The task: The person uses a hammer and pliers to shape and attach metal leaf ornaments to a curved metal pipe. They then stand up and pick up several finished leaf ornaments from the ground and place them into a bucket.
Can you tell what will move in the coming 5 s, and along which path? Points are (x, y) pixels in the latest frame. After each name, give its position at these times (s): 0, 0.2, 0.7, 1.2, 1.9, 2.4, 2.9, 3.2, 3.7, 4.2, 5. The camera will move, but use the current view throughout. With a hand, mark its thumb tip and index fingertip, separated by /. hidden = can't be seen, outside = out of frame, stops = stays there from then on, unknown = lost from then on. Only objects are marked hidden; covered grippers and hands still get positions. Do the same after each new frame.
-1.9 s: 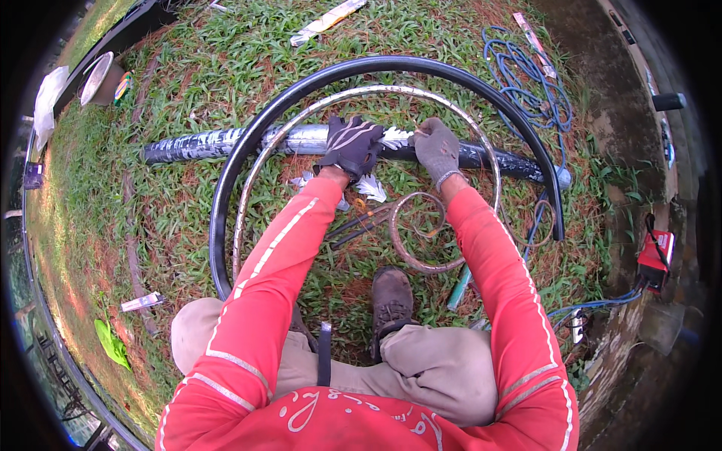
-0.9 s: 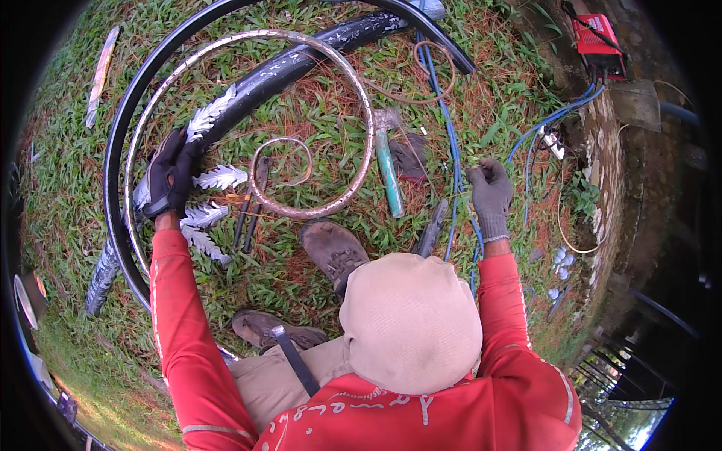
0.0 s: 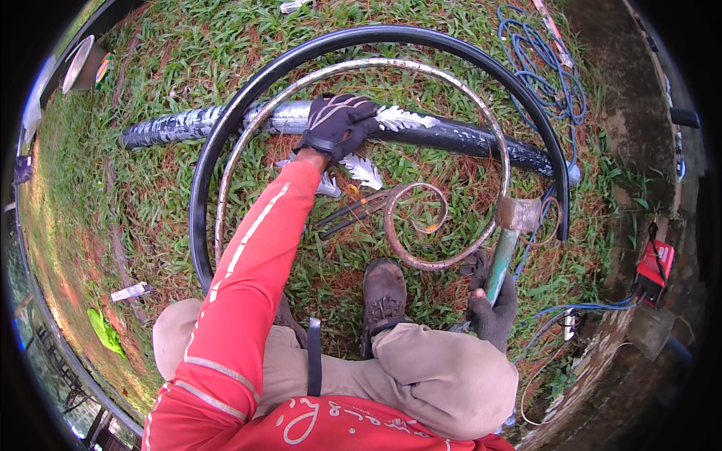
hammer with green handle: (505, 245) (472, 165) (429, 132) (421, 132) (434, 138) (437, 149) (463, 200) (459, 203) (461, 204) (457, 203) (469, 188)
silver metal leaf ornament: (402, 118) (401, 118) (392, 119) (387, 121) (392, 121) (392, 118) (408, 123) (400, 72) (273, 45) stops
silver metal leaf ornament: (362, 170) (362, 170) (362, 170) (362, 170) (362, 170) (362, 170) (362, 170) (362, 170) (362, 170) (369, 179) (389, 118)
left hand: (377, 124)/(375, 111) (381, 124)/(379, 112) (379, 126)/(378, 111) (376, 125)/(377, 111) (380, 126)/(379, 113) (380, 123)/(380, 108) (394, 135)/(404, 113) (389, 89)/(394, 62) (355, 112)/(371, 80) (353, 167)/(361, 159) (369, 125)/(369, 107)
right hand: (475, 295)/(490, 267) (483, 210)/(500, 174) (451, 172)/(451, 136) (450, 172)/(442, 138) (459, 180)/(454, 148) (456, 186)/(456, 154) (470, 238)/(480, 213) (473, 236)/(476, 214) (474, 235)/(476, 211) (470, 240)/(474, 215) (474, 233)/(486, 205)

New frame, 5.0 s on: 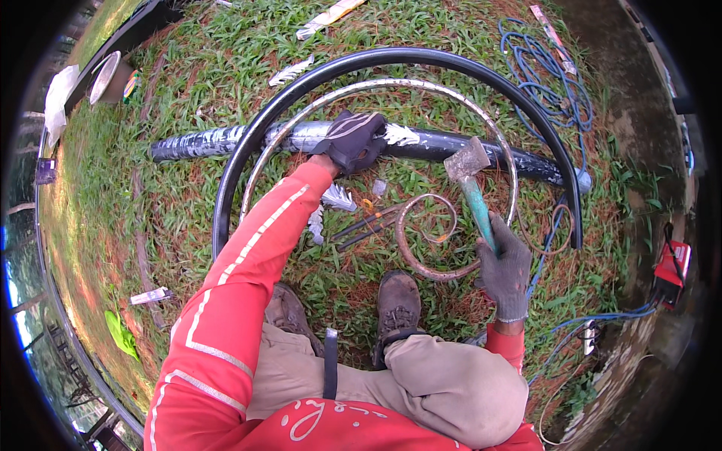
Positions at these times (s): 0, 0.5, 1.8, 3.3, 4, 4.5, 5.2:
hammer with green handle: (475, 197) (435, 158) (443, 156) (437, 149) (430, 147) (433, 150) (478, 197)
silver metal leaf ornament: (398, 135) (395, 138) (399, 142) (396, 136) (392, 138) (394, 137) (368, 70)
left hand: (381, 144)/(380, 127) (384, 143)/(385, 130) (383, 144)/(385, 130) (382, 140)/(380, 129) (382, 144)/(379, 125) (385, 145)/(384, 125) (343, 84)/(340, 69)
right hand: (483, 242)/(493, 213) (461, 197)/(454, 165) (468, 191)/(459, 161) (459, 186)/(455, 154) (454, 187)/(449, 156) (456, 191)/(451, 157) (478, 236)/(489, 214)

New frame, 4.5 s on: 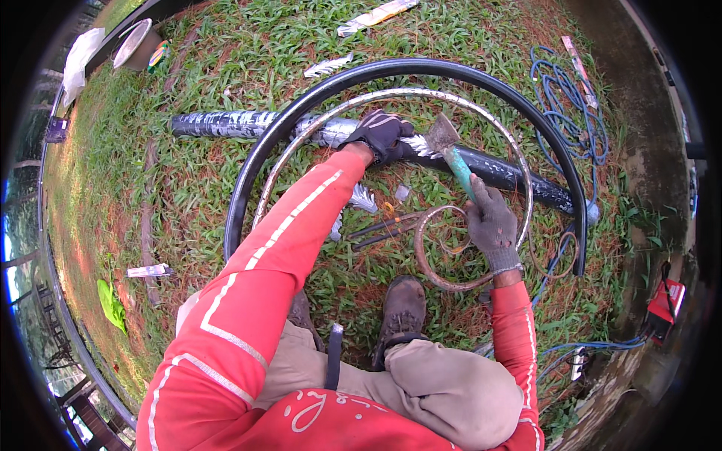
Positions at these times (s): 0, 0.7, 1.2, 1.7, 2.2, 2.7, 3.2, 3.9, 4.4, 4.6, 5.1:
hammer with green handle: (457, 163) (491, 215) (486, 223) (487, 224) (487, 224) (485, 203) (468, 170) (462, 168) (451, 158) (441, 161) (448, 163)
silver metal leaf ornament: (419, 145) (400, 76) (369, 71) (333, 68) stops
silver metal leaf ornament: (362, 198) (362, 198) (362, 198) (361, 200) (409, 155) (421, 142) (423, 147) (410, 145) stops
left hand: (410, 152)/(411, 133) (380, 87)/(379, 72) (366, 165)/(390, 142) (348, 205)/(366, 185) (403, 171)/(411, 139) (420, 158)/(417, 130) (419, 160)/(423, 134) (395, 158)/(402, 127) (396, 150)/(396, 131) stops
right hand: (473, 206)/(473, 173) (487, 252)/(500, 232) (481, 260)/(490, 242) (482, 256)/(493, 238) (480, 256)/(493, 238) (482, 242)/(498, 222) (476, 209)/(483, 183) (478, 205)/(478, 180) (478, 195)/(471, 163) (472, 194)/(461, 166) (476, 197)/(467, 165)

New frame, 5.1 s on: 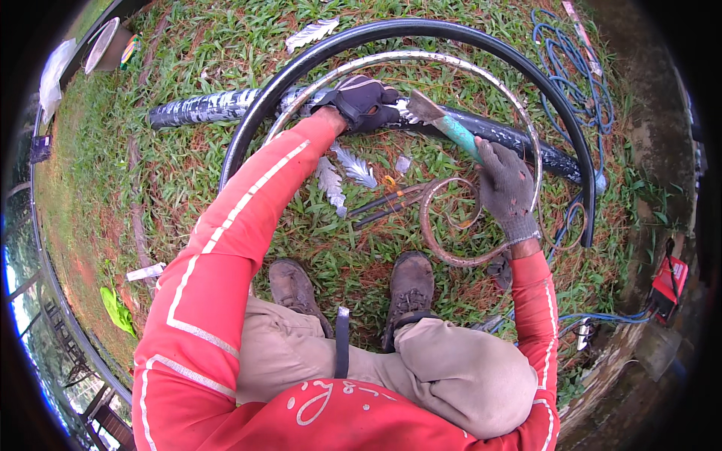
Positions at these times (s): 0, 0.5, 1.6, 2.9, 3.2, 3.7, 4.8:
hammer with green handle: (455, 131) (476, 126) (500, 166) (492, 199) (486, 196) (490, 198) (497, 198)
silver metal leaf ornament: (408, 112) (419, 109) (416, 110) hidden (315, 33) stops
silver metal leaf ornament: (355, 167) (355, 167) (355, 167) (355, 167) (355, 167) (363, 174) (416, 108)
left hand: (397, 113)/(399, 99) (397, 115)/(398, 96) (400, 125)/(399, 70) (336, 24)/outside (357, 163)/(359, 157) (355, 168)/(361, 159) (412, 126)/(413, 91)
right hand: (486, 168)/(477, 134) (497, 166)/(498, 134) (506, 204)/(515, 179) (506, 233)/(510, 210) (502, 231)/(505, 208) (503, 233)/(506, 209) (507, 237)/(516, 217)

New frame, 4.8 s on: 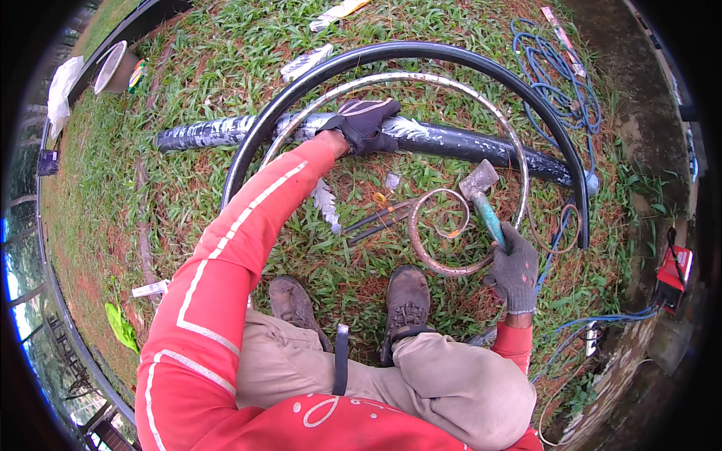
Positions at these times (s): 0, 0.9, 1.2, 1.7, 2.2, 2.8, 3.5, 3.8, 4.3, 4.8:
hammer with green handle: (485, 207) (440, 141) (429, 132) (444, 139) (433, 134) (476, 170) (479, 212) stops
silver metal leaf ornament: (400, 127) (400, 130) (400, 128) (401, 129) (403, 130) (399, 128) (392, 73) (316, 63) stops
silver metal leaf ornament: (326, 204) (326, 204) (326, 204) (326, 204) (326, 204) (326, 204) (326, 204) (326, 204) (323, 206) (366, 152)
left hand: (398, 145)/(397, 112) (390, 130)/(388, 121) (390, 134)/(389, 121) (391, 137)/(388, 118) (390, 138)/(387, 120) (378, 142)/(385, 107) (366, 86)/(369, 72) (332, 66)/(313, 31) (312, 191)/(326, 185) (351, 159)/(350, 158)
right hand: (499, 244)/(506, 224) (466, 181)/(464, 146) (460, 175)/(454, 139) (471, 182)/(469, 147) (460, 176)/(458, 140) (490, 210)/(495, 181) (500, 243)/(498, 222) (500, 241)/(497, 219) (500, 241)/(497, 217) (499, 243)/(495, 224)

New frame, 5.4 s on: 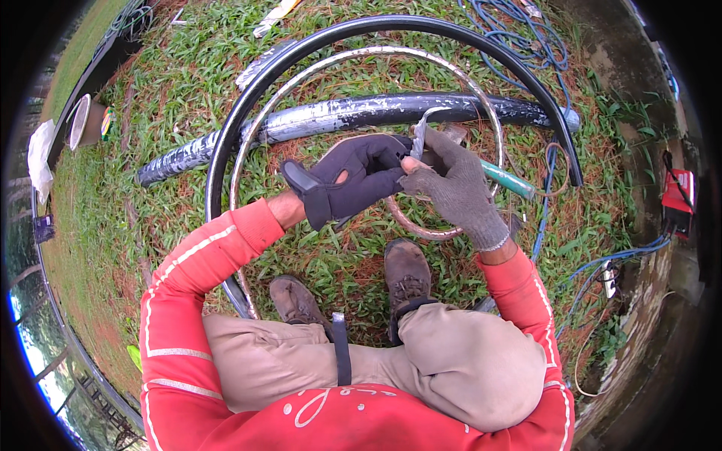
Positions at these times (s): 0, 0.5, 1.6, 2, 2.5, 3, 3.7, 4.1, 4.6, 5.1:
hammer with green handle: (490, 170) (490, 170) (490, 170) (490, 170) (490, 170) (460, 161) (419, 92) (403, 83) (395, 98) (424, 86)
silver metal leaf ornament: (420, 135) (423, 144) (429, 147) (373, 104) (374, 105) (385, 102) (385, 103) (384, 104) (379, 105) (385, 104)
left hand: (400, 175)/(406, 162) (401, 189)/(404, 166) (396, 197)/(387, 124) (366, 120)/(351, 72) (362, 116)/(360, 108) (376, 116)/(372, 100) (371, 113)/(367, 98) stops
right hand: (405, 165)/(418, 134) (406, 174)/(410, 148) (423, 153)/(424, 145) (394, 109)/(392, 98) (393, 111)/(400, 82) (482, 186)/(487, 171) (458, 125)/(440, 92) (451, 114)/(425, 82) (444, 122)/(418, 90) (459, 122)/(440, 89)

